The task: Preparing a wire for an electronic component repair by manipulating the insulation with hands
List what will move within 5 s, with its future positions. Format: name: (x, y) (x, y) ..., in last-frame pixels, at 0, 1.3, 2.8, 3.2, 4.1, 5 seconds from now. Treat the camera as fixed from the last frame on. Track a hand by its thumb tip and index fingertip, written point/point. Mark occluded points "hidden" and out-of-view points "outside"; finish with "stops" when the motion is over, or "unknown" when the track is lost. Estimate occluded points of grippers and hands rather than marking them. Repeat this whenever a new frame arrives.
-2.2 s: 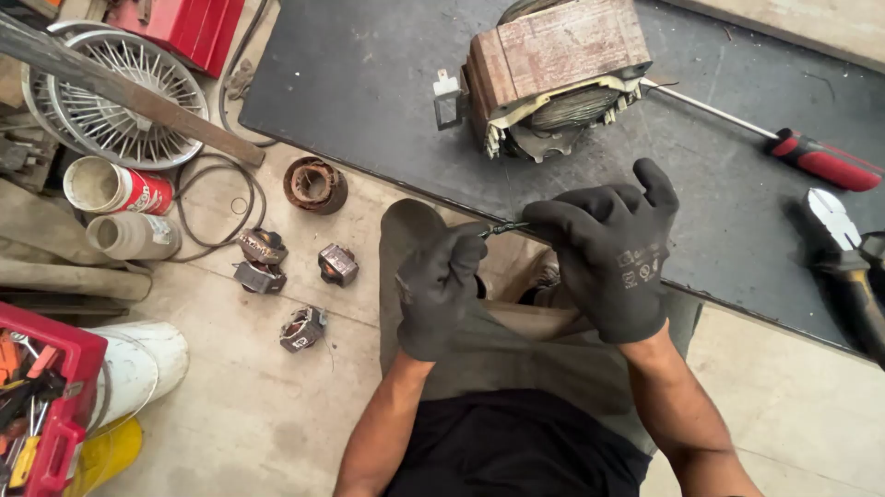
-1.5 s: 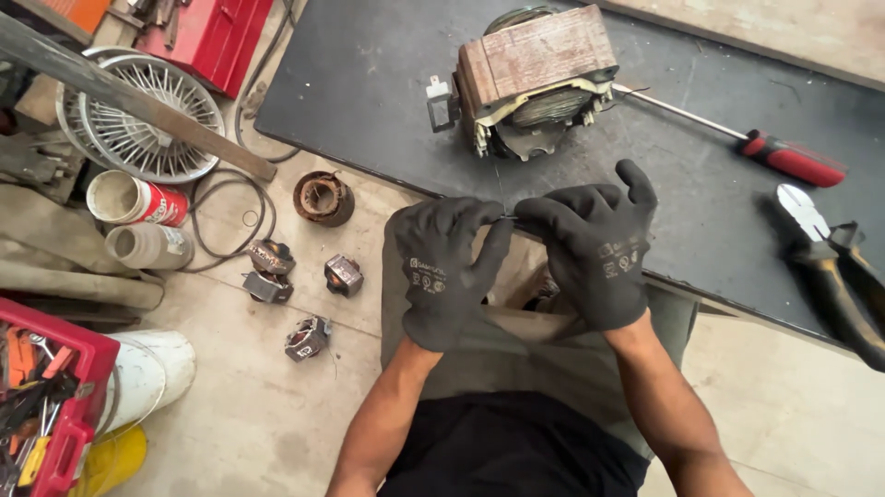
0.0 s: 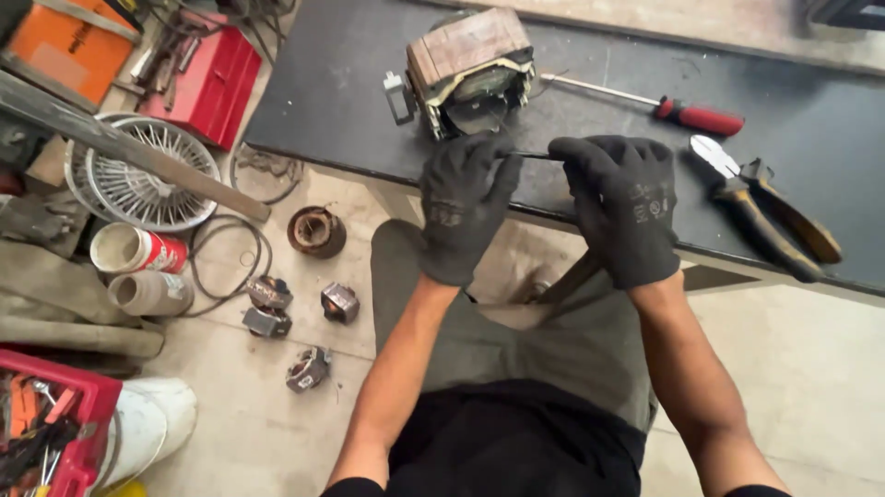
thin twisted wire bundle: (534, 155) (526, 205) (535, 439) (529, 448) (528, 439) (525, 437)
left hand: (520, 157)/(508, 151) (534, 222)/(523, 219) (529, 446)/(523, 435) (516, 462)/(515, 453) (505, 467)/(504, 445) (504, 445)/(520, 443)
right hand: (570, 161)/(547, 142) (514, 166)/(519, 165) (564, 446)/(543, 424) (565, 452)/(539, 423) (576, 441)/(547, 417) (558, 445)/(539, 416)

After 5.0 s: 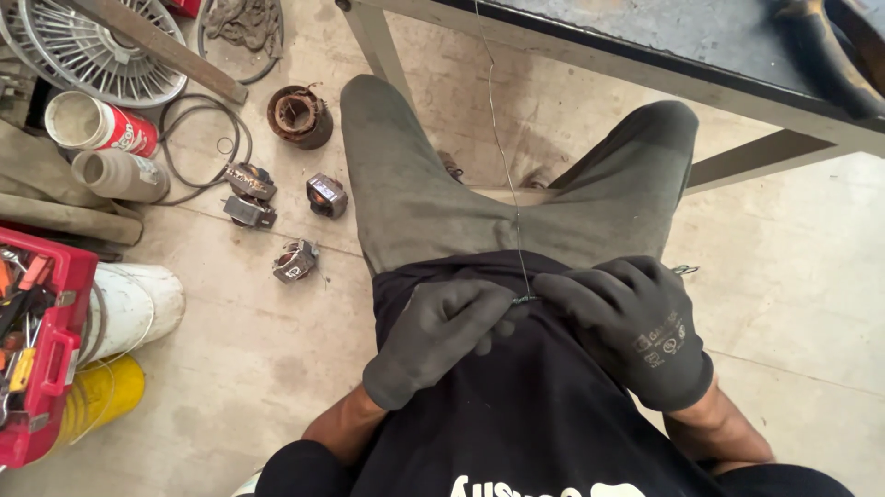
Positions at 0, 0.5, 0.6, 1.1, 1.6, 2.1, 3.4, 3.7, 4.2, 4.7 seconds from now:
thin twisted wire bundle: (526, 298) (529, 296) (531, 297) (538, 288) (540, 289) (536, 288) (529, 274) stops
left hand: (500, 302)/(518, 308) (507, 310)/(521, 294) (510, 314)/(519, 293) (508, 289)/(524, 310) (515, 305)/(521, 297) (516, 304)/(513, 277) (496, 282)/(497, 261) (499, 302)/(506, 280) (491, 292)/(510, 293) (498, 297)/(502, 271)
right hand: (563, 310)/(544, 276) (561, 309)/(545, 275) (564, 312)/(548, 277) (584, 304)/(564, 268) (577, 302)/(560, 268) (575, 302)/(560, 263) (573, 284)/(553, 250) (567, 293)/(549, 256) (563, 291)/(547, 253) (556, 289)/(547, 251)

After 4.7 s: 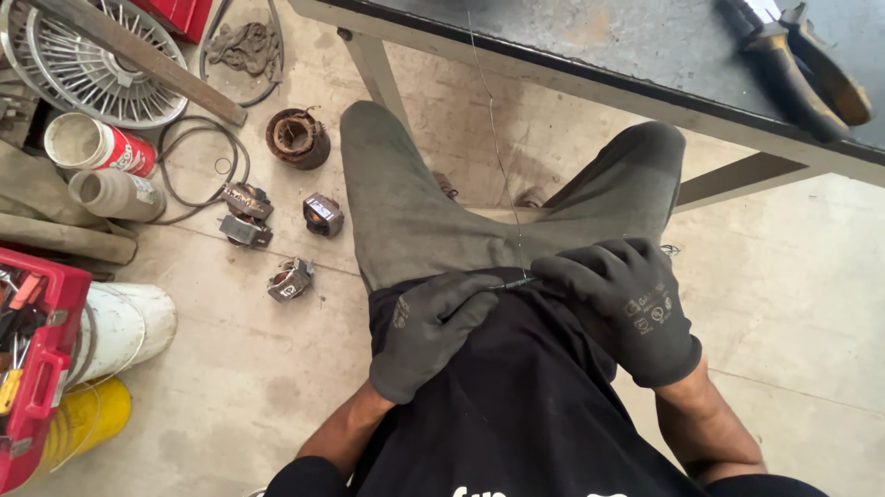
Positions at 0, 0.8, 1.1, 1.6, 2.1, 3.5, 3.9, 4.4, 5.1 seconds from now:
thin twisted wire bundle: (517, 282) (511, 275) (510, 270) (510, 265) (511, 262) (512, 252) (509, 247) stops
left hand: (493, 305)/(497, 279) (470, 268)/(486, 295) (479, 278)/(484, 280) (479, 280)/(478, 258) (469, 270)/(483, 281) (476, 251)/(488, 261) (476, 255)/(484, 244) (484, 260)/(485, 235) (482, 247)/(487, 244)
right hand: (549, 298)/(539, 261) (561, 286)/(530, 253) (562, 288)/(531, 248) (564, 285)/(533, 245) (562, 279)/(527, 245) (568, 255)/(527, 228) (563, 255)/(527, 226) (565, 252)/(532, 234) (559, 258)/(531, 225)

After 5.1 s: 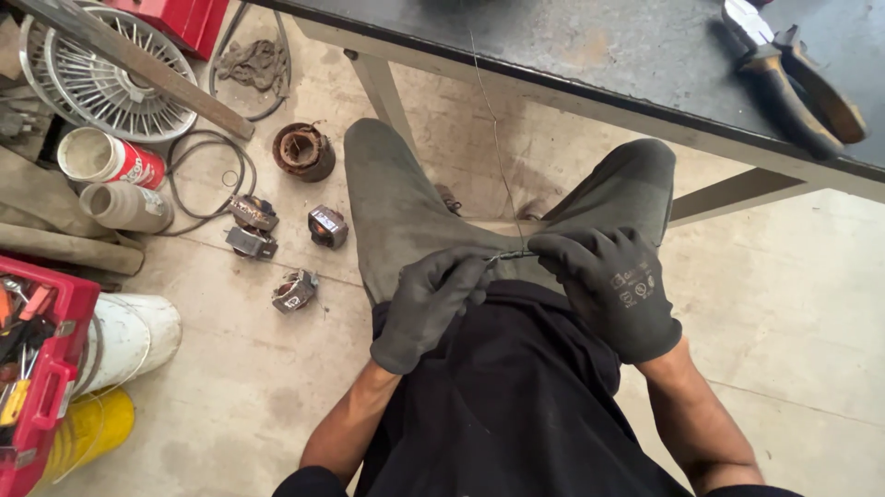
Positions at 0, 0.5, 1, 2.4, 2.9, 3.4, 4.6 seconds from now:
thin twisted wire bundle: (513, 254) (515, 248) (513, 247) (507, 240) (500, 239) (495, 237) (496, 226)
left hand: (485, 260)/(490, 256) (478, 255)/(469, 231) (475, 241)/(484, 255) (469, 246)/(471, 257) (471, 249)/(470, 240) (453, 235)/(461, 251) (454, 225)/(467, 245)
right hand: (562, 270)/(534, 237) (560, 267)/(534, 227) (576, 266)/(539, 233) (561, 248)/(525, 220) (550, 250)/(519, 216) (556, 245)/(517, 216) (553, 236)/(521, 210)

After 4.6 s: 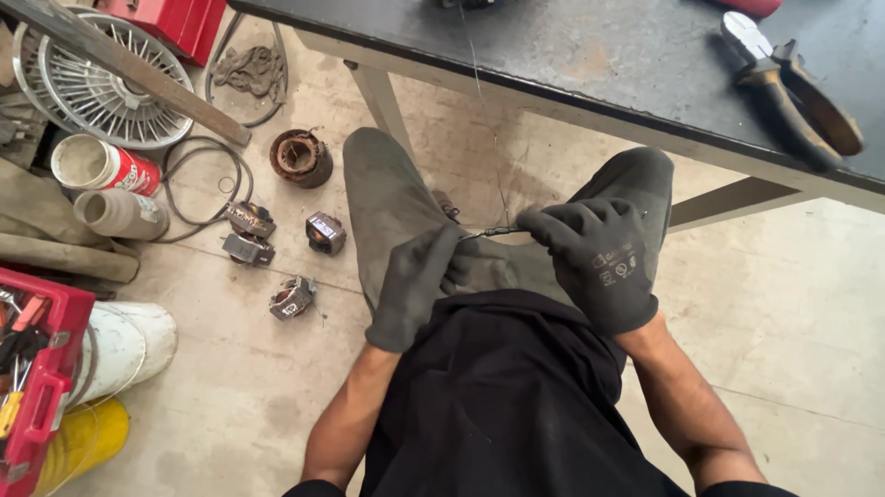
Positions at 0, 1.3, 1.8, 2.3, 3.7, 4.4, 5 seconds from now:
left hand: (457, 230)/(469, 250) (475, 242)/(474, 230) (498, 239)/(495, 228) (489, 233)/(484, 238) (457, 222)/(463, 213) (461, 228)/(468, 244) (455, 231)/(458, 220)
right hand: (555, 241)/(523, 215) (544, 223)/(517, 221) (542, 224)/(503, 213) (525, 217)/(495, 203) (537, 245)/(505, 208) (542, 223)/(506, 194) (538, 215)/(504, 187)

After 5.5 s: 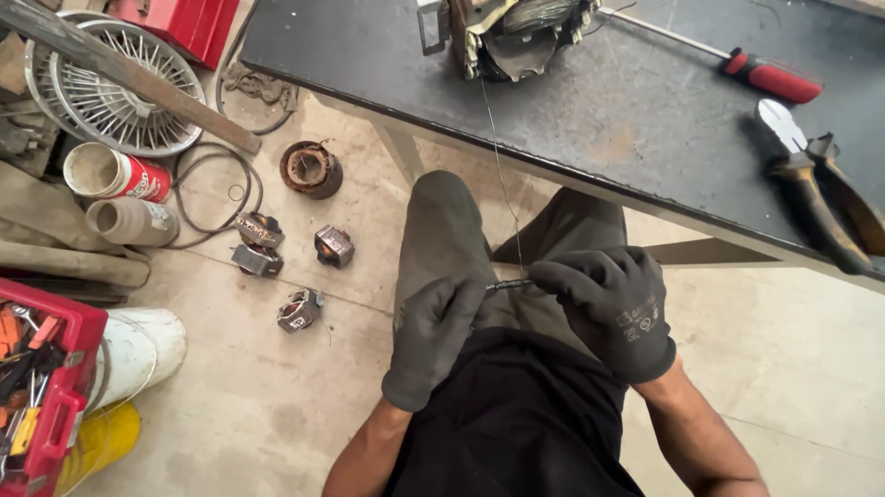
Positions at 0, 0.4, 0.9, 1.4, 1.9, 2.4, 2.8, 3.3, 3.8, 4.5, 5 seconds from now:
thin twisted wire bundle: (510, 283) (509, 282) (508, 280) (511, 282) (513, 283) (517, 279) (514, 285) (516, 286) (518, 295) (531, 296) (537, 291)
left hand: (473, 287)/(485, 307) (483, 293)/(484, 279) (485, 284)/(467, 279) (492, 293)/(489, 276) (505, 285)/(476, 302) (507, 288)/(490, 277) (500, 286)/(493, 285) (502, 287)/(510, 270) (489, 286)/(497, 323) (507, 297)/(510, 297) (510, 290)/(521, 307)
right hand: (562, 284)/(532, 268) (560, 284)/(531, 263) (550, 292)/(526, 258) (534, 292)/(524, 270) (534, 292)/(530, 274) (541, 293)/(537, 271) (548, 299)/(537, 277) (564, 297)/(537, 268) (550, 308)/(532, 280) (563, 306)/(547, 286) (576, 304)/(555, 278)

